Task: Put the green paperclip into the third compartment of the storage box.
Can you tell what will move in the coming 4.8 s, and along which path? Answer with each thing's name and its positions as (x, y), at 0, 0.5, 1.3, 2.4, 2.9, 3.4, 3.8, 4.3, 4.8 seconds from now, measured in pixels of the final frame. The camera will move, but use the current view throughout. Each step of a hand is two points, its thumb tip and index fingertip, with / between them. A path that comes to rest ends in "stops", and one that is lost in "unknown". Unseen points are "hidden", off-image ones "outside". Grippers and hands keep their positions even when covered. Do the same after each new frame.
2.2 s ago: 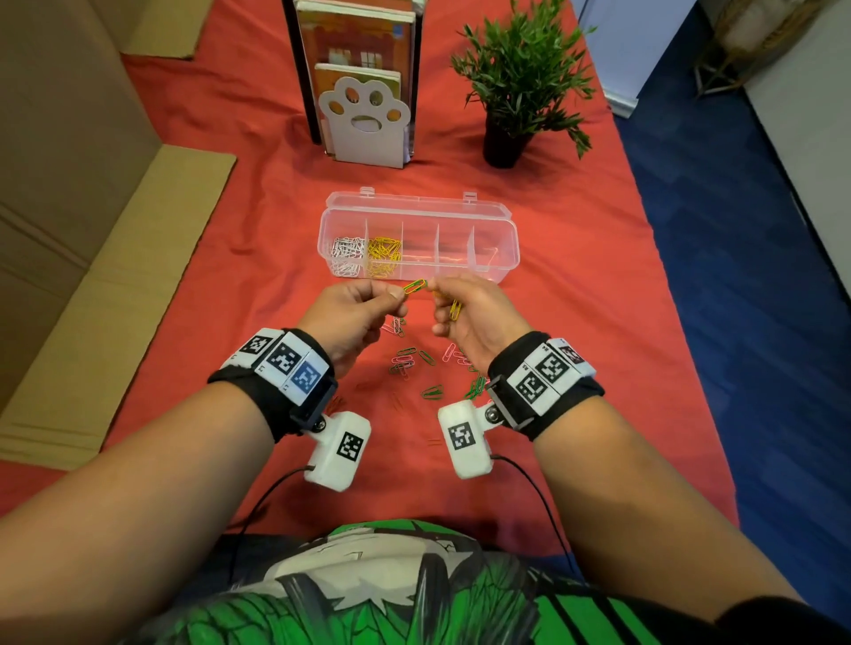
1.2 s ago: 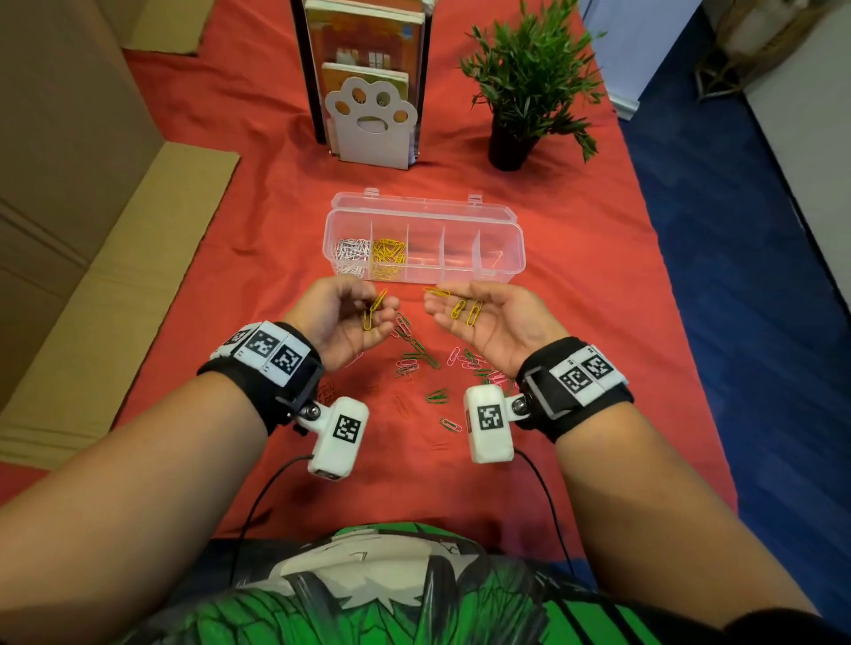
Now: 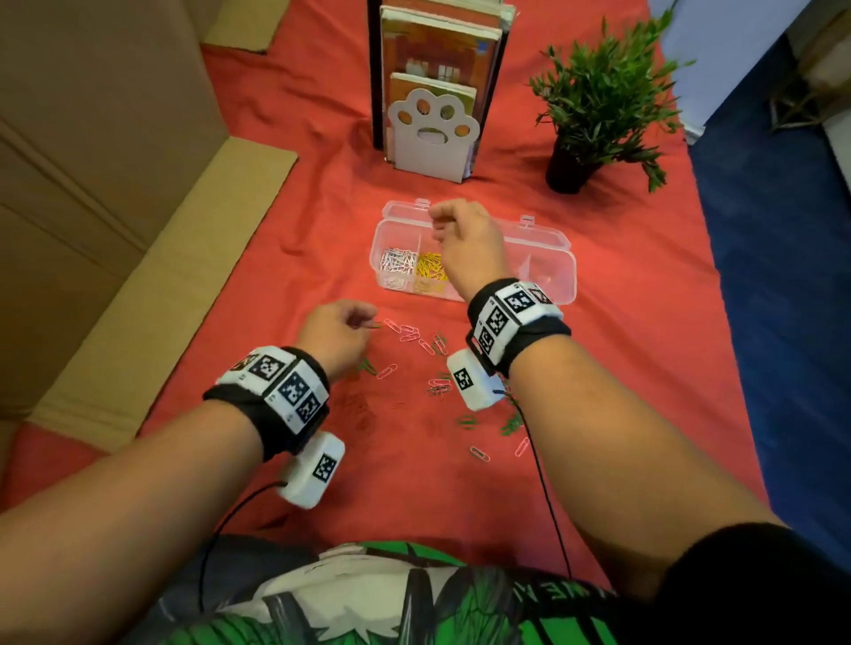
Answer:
bunch of green paperclips: hidden hidden hidden (354, 358) (349, 350) (344, 342) (340, 336) (348, 346) (357, 356)
bunch of green paperclips: hidden hidden (475, 361) (476, 381) (479, 373) (482, 365) (472, 361) (459, 356) (448, 352)
left hand: (364, 330)/(375, 311) (365, 362)/(366, 349) (335, 352)/(361, 342) (359, 351)/(373, 339) (373, 361)/(365, 361) (380, 352)/(379, 355) (348, 306)/(351, 319) (369, 324)/(362, 322) (377, 338)/(375, 349)
right hand: (457, 238)/(427, 217) (478, 341)/(462, 343) (479, 364)/(472, 360) (478, 372)/(465, 373) (481, 390)/(479, 375) (477, 346)/(475, 344) (485, 349)/(483, 349) (451, 331)/(446, 320) (459, 343)/(456, 343)

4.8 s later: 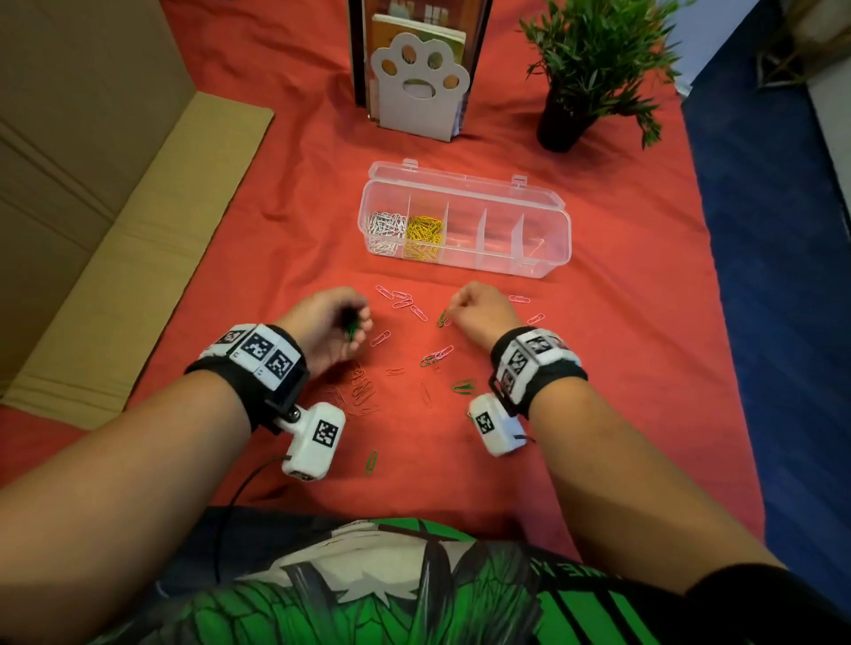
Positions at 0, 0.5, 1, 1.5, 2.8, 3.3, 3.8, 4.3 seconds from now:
bunch of green paperclips: (350, 323) hidden hidden hidden (401, 340) (406, 331) (442, 252) (468, 233)
bunch of green paperclips: (443, 318) hidden hidden hidden (487, 376) (503, 348) (518, 321) (531, 236)
left hand: (369, 304)/(368, 315) (365, 477)/(396, 459) (405, 427)/(404, 430) (427, 331)/(426, 342) (425, 353)/(429, 338) (418, 339)/(433, 330) (443, 239)/(459, 238) (433, 228)/(436, 211)
right hand: (453, 308)/(450, 308) (445, 320)/(451, 316) (485, 383)/(479, 383) (477, 375)/(469, 368) (461, 344)/(456, 344) (466, 323)/(472, 327) (521, 323)/(511, 291) (522, 249)/(505, 234)

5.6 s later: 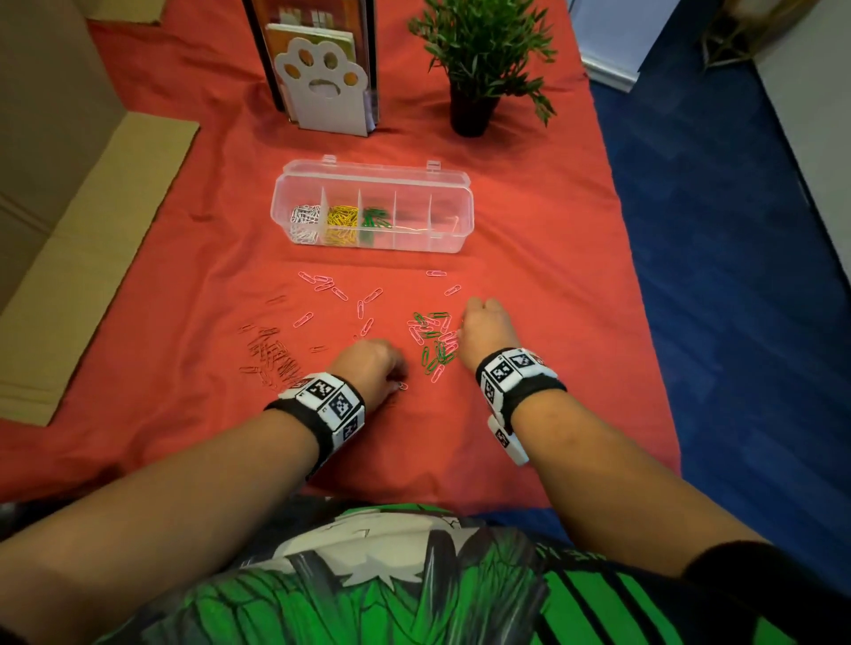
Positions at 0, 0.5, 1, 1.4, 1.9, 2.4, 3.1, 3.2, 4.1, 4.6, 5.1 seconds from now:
bunch of green paperclips: hidden hidden hidden hidden hidden hidden hidden (411, 337) hidden hidden (413, 314)
bunch of green paperclips: hidden hidden hidden hidden hidden hidden (478, 352) (478, 350) (477, 331) (485, 328) (493, 325)
left hand: (399, 382)/(407, 368) (386, 360)/(390, 349) (374, 353)/(383, 349) (393, 370)/(394, 361) (380, 344)/(394, 340) (433, 365)/(419, 348) (414, 351)/(413, 349) (411, 342)/(412, 338) (416, 318)/(421, 307) (399, 311)/(393, 313) (435, 321)/(423, 327)
right hand: (467, 333)/(471, 315) (480, 311)/(470, 312) (479, 331)/(462, 328) (461, 341)/(462, 327) (470, 347)/(462, 331) (458, 342)/(468, 340) (457, 331)/(458, 329) (450, 345)/(452, 350) (460, 309)/(457, 307) (451, 315)/(445, 305) (485, 311)/(476, 308)

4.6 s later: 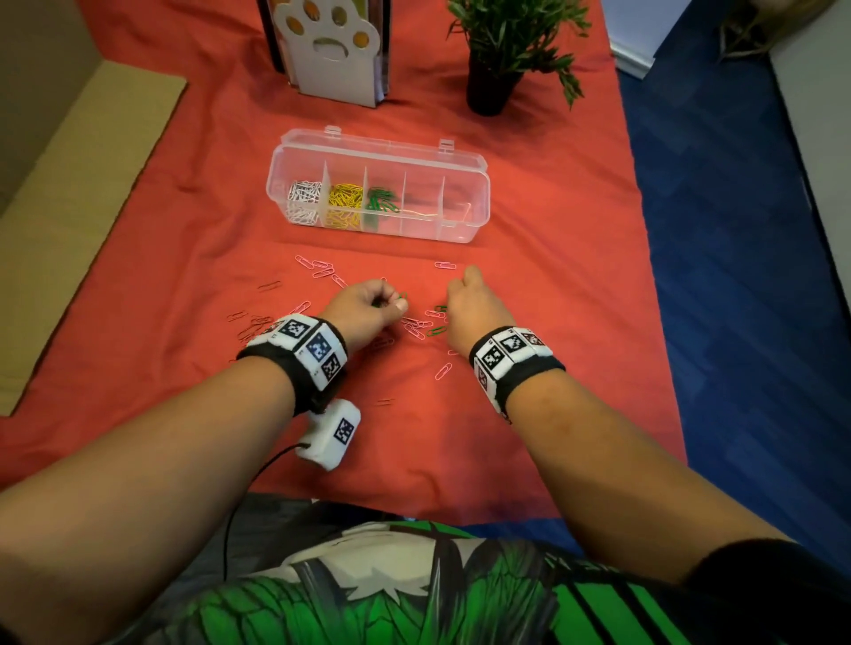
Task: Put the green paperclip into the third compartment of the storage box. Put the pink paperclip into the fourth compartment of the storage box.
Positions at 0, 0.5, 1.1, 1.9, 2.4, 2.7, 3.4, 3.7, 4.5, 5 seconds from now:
bunch of green paperclips: hidden (420, 309) (409, 331) (393, 315) (381, 259) (367, 223) hidden hidden hidden hidden
bunch of green paperclips: (498, 328) (507, 326) (494, 320) (476, 311) (468, 288) (463, 284) (419, 174) hidden hidden hidden
left hand: (406, 306)/(400, 308) (444, 318)/(430, 324) (428, 317)/(424, 331) (405, 305)/(404, 301) (396, 236)/(409, 243) (379, 208)/(391, 211) (318, 244)/(326, 227) (304, 252)/(310, 235) (393, 233)/(401, 224) (389, 346)/(399, 342)
right hand: (460, 312)/(454, 299) (499, 310)/(490, 307) (482, 357)/(480, 349) (474, 312)/(477, 315) (460, 267)/(449, 268) (461, 266)/(449, 260) (437, 180)/(412, 167) (403, 188)/(386, 156) (480, 327)/(465, 329) (449, 359)/(433, 353)

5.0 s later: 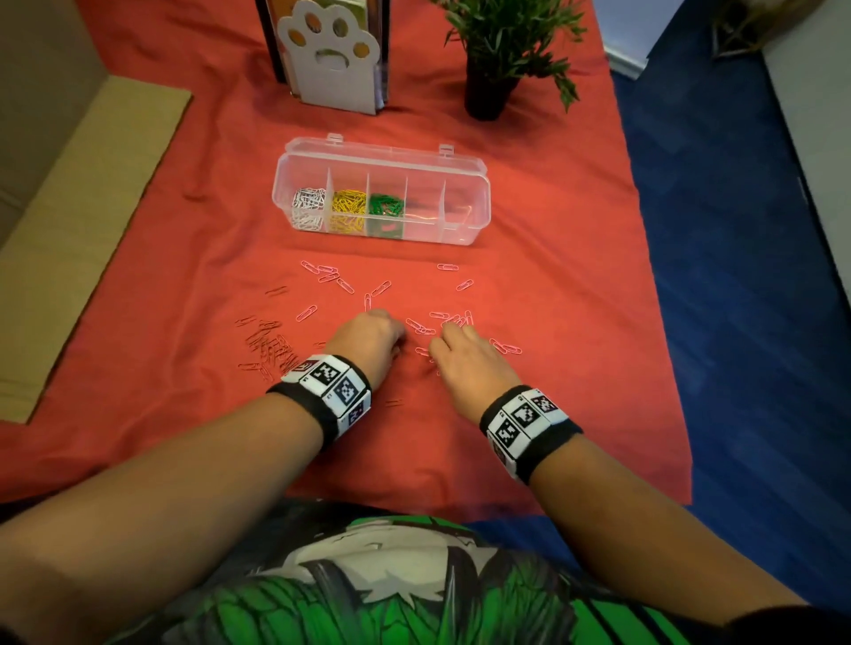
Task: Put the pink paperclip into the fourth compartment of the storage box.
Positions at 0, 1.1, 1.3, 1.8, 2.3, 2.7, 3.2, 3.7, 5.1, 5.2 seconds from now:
bunch of pink paperclips: hidden hidden hidden (364, 311) hidden hidden hidden (353, 298) (377, 299) (377, 318)
bunch of pink paperclips: hidden hidden hidden hidden hidden (464, 309) hidden hidden (488, 321) (496, 337)
left hand: (394, 347)/(405, 343) (421, 329)/(413, 320) (412, 316)/(407, 317) (366, 293)/(376, 295) (371, 298)/(367, 307) (378, 315)/(377, 315) (380, 315)/(373, 304) (356, 282)/(361, 285) (373, 305)/(384, 291) (378, 311)/(394, 303)
right hand: (454, 358)/(437, 353) (446, 328)/(463, 306) (465, 322)/(460, 309) (462, 318)/(459, 304) (457, 323)/(455, 304) (456, 301)/(448, 290) (453, 262)/(450, 259) (439, 287)/(440, 272) (482, 307)/(476, 311) (489, 317)/(478, 314)

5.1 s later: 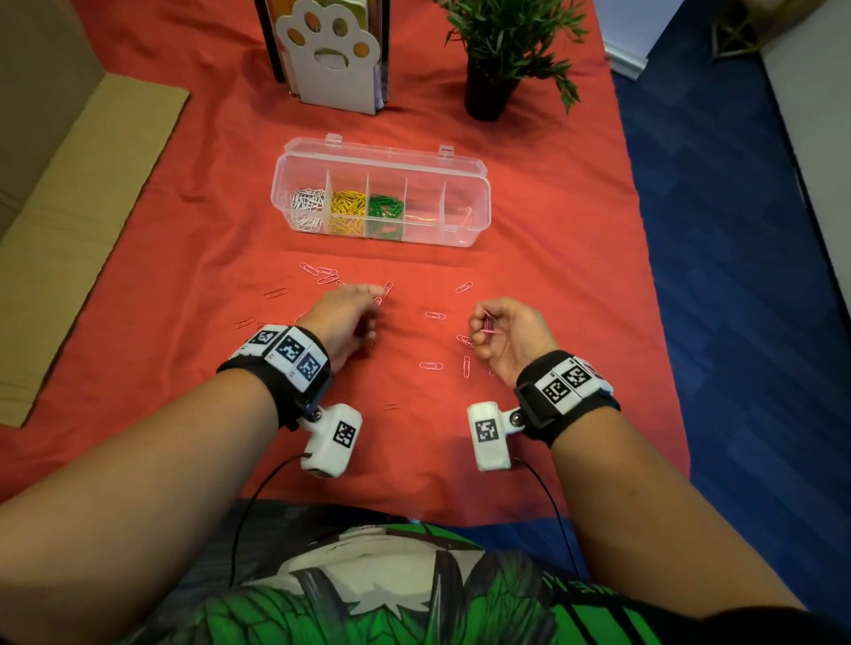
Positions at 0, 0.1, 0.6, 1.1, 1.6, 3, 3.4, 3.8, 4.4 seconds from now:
bunch of pink paperclips: (376, 302) (377, 321) hidden hidden hidden hidden hidden hidden (406, 338)
bunch of pink paperclips: (488, 324) (496, 340) (505, 342) (513, 343) (522, 345) (524, 358) hidden hidden hidden
left hand: (373, 307)/(384, 294) (378, 313)/(393, 306) (436, 342)/(432, 354) (436, 353)/(439, 352) (438, 304)/(439, 321) (476, 360)/(474, 361) (459, 371)/(453, 366) (457, 374)/(444, 360) (414, 311)/(425, 316)
right hand: (482, 309)/(476, 314) (489, 320)/(478, 317) (476, 344)/(479, 341) (474, 341)/(476, 329) (511, 327)/(509, 326) (514, 350)/(518, 350) (521, 344)/(518, 340) (514, 353)/(512, 342) (490, 355)/(489, 339)

